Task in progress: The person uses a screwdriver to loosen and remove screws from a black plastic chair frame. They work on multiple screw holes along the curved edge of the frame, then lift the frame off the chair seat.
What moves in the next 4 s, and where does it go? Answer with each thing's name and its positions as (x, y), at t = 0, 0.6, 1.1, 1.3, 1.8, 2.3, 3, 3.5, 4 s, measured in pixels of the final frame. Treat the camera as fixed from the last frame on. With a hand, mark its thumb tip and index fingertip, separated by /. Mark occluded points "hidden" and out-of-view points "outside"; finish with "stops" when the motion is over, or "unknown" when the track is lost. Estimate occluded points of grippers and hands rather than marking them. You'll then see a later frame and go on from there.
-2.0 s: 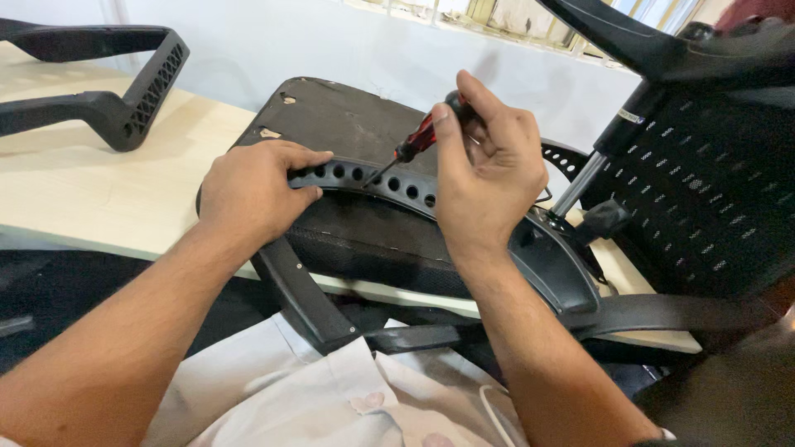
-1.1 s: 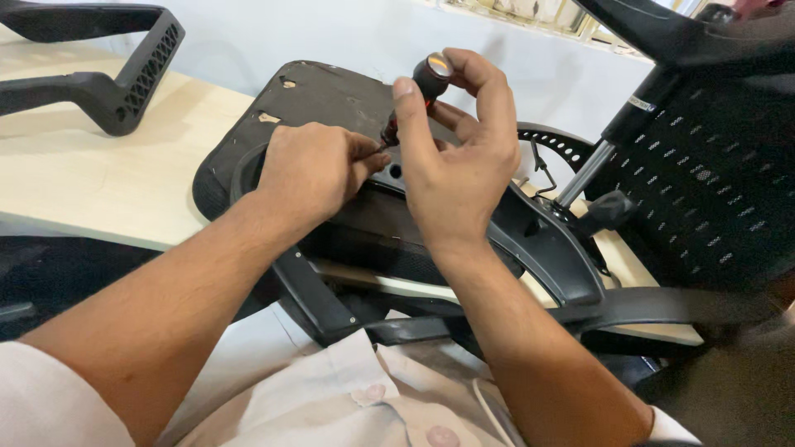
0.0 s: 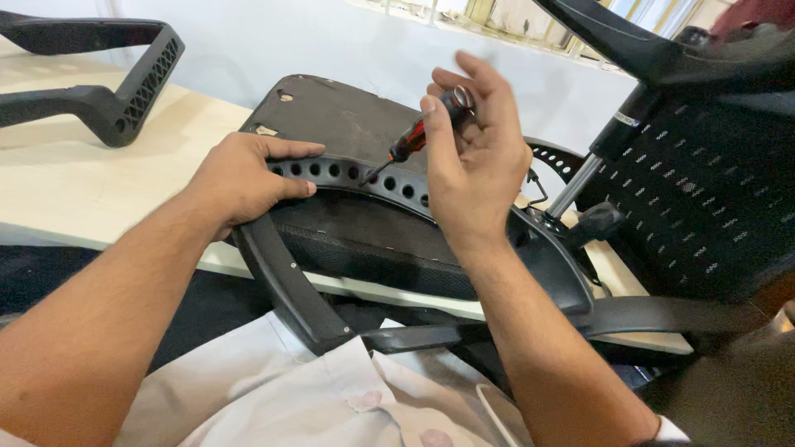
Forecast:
red and black screwdriver: (412, 139) (396, 135) (404, 130) (410, 138) (407, 138) (412, 143) (415, 142) (423, 146) (422, 142)
right hand: (435, 113)/(457, 77) (405, 111)/(420, 73) (423, 115)/(444, 66) (423, 97)/(441, 58) (426, 120)/(438, 74) (434, 130)/(438, 91) (435, 125)/(452, 94) (449, 118)/(461, 102) (449, 129)/(462, 95)

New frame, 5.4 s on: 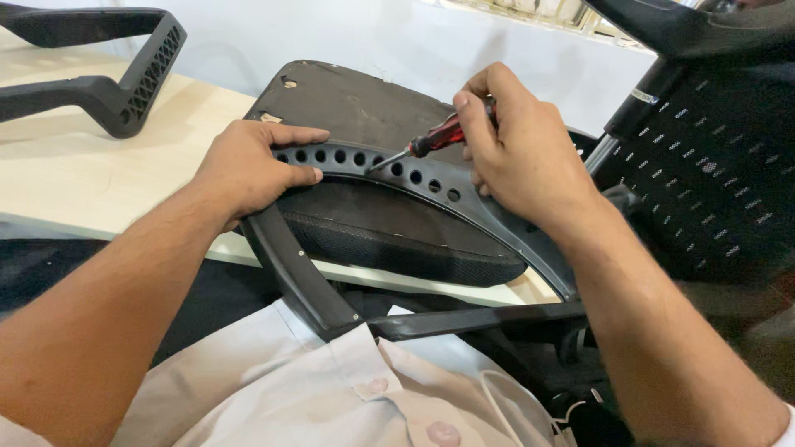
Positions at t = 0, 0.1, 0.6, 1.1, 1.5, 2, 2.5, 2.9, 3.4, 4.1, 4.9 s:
red and black screwdriver: (435, 138) (436, 137) (430, 147) (438, 144) (421, 153) (426, 148) (433, 126) (422, 132) (418, 119) (416, 112) (420, 103)
left hand: (316, 180)/(326, 135) (316, 180)/(324, 136) (315, 178)/(323, 136) (315, 178)/(323, 136) (318, 179)/(326, 133) (316, 180)/(320, 137) (312, 189)/(328, 138) (339, 181)/(354, 167) (343, 178)/(357, 166) (349, 171)/(359, 167) (348, 170)/(359, 165)
right hand: (458, 102)/(465, 110) (457, 108)/(463, 104) (435, 110)/(453, 131) (434, 161)/(422, 139) (425, 149)/(438, 130) (422, 116)/(441, 123) (398, 128)/(432, 107) (423, 97)/(465, 77) (430, 92)/(447, 53) (432, 79)/(436, 40) (449, 72)/(443, 30)

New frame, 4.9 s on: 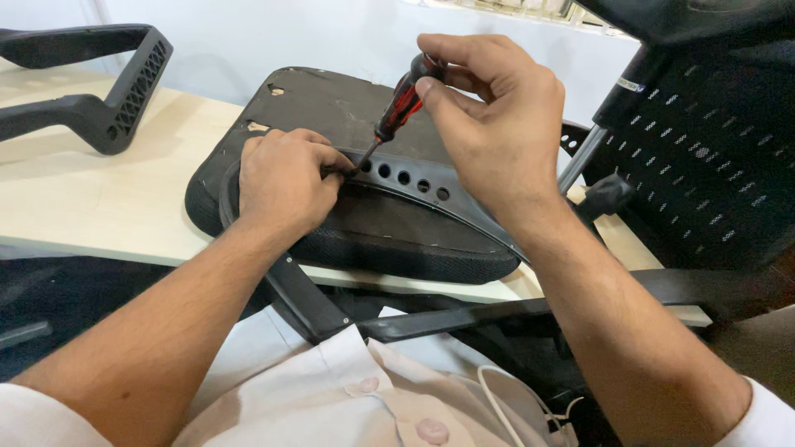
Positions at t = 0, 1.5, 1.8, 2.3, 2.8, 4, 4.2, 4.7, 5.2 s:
red and black screwdriver: (400, 108) (400, 111) (393, 117) (393, 116) (394, 111) (381, 130) (394, 116) stops
left hand: (336, 176)/(346, 171) (300, 162)/(304, 124) (285, 155)/(280, 141) (278, 156)/(275, 146) stops
right hand: (427, 76)/(419, 35) (424, 83)/(435, 29) (408, 89)/(418, 41) (410, 87)/(418, 40) (418, 82)/(416, 36) (386, 102)/(394, 64) (417, 104)/(420, 50) (409, 98)/(406, 45) (413, 101)/(419, 52)

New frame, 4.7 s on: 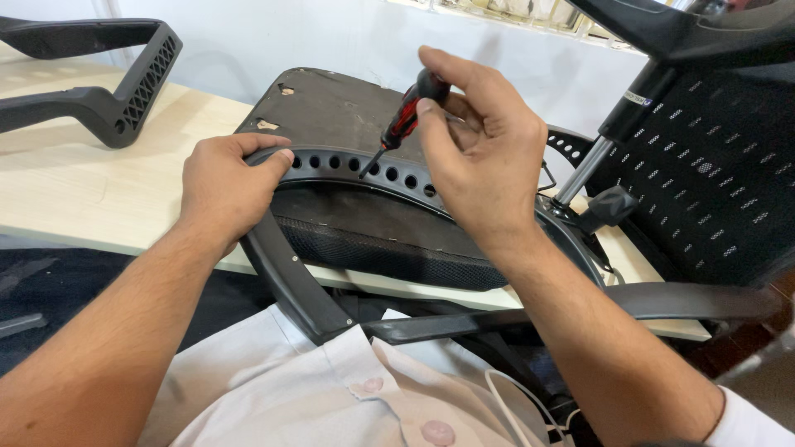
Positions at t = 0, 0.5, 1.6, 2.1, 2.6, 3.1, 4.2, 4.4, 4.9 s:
left hand: (286, 157)/(285, 149) (287, 157)/(284, 148) (291, 149)/(281, 137) (331, 171)/(351, 182) (352, 183)/(364, 182) (357, 187)/(368, 183) (341, 170)/(364, 185) (340, 175)/(363, 187) (354, 177)/(366, 184)
right hand: (421, 102)/(420, 50) (425, 105)/(432, 57) (413, 93)/(429, 50) (425, 92)/(433, 53) (424, 106)/(455, 46) (424, 101)/(444, 45) (423, 102)/(444, 67) (436, 107)/(438, 63) (433, 112)/(452, 75)

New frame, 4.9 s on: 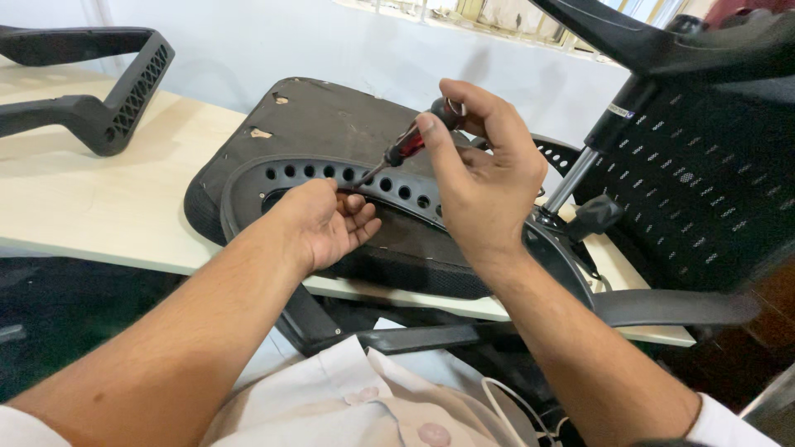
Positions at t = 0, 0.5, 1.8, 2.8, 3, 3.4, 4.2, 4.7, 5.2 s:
left hand: (347, 184)/(359, 190) (348, 159)/(353, 174) (270, 142)/(271, 156) (345, 185)/(360, 180) (351, 197)/(361, 187) (343, 183)/(358, 192) (346, 196)/(358, 191) (318, 169)/(318, 140) (284, 156)/(294, 155)
right hand: (427, 122)/(445, 86) (428, 109)/(442, 69) (429, 113)/(438, 76) (421, 118)/(439, 82) (424, 116)/(442, 74) (428, 114)/(445, 84) (413, 132)/(426, 87) (449, 123)/(461, 75) (444, 111)/(452, 73)

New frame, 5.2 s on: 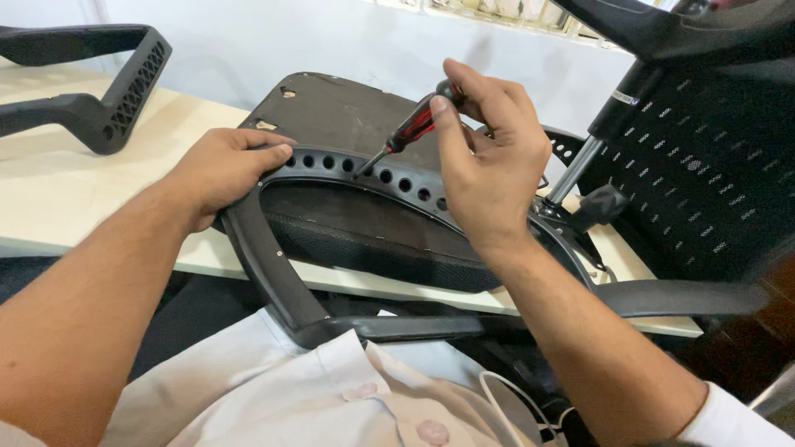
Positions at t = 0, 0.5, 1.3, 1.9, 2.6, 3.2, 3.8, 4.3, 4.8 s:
red and black screwdriver: (411, 128) (411, 129) (411, 130) (409, 129) (409, 127) (414, 126) (404, 125) (412, 122) (371, 134)
black curved chair frame with round holes: (395, 181) (398, 181) (397, 180) (395, 182) (398, 182) (399, 182) (399, 183) (399, 182) (364, 169)
left hand: (283, 152)/(293, 152) (281, 148)/(289, 151) (284, 125)/(289, 152) (241, 159)/(245, 174) (232, 145)/(244, 177) stops
right hand: (441, 103)/(448, 64) (429, 107)/(448, 67) (432, 105)/(448, 66) (428, 106)/(445, 67) (431, 104)/(445, 64) (435, 98)/(445, 55) (424, 111)/(435, 60) (437, 103)/(439, 56) (381, 137)/(365, 89)

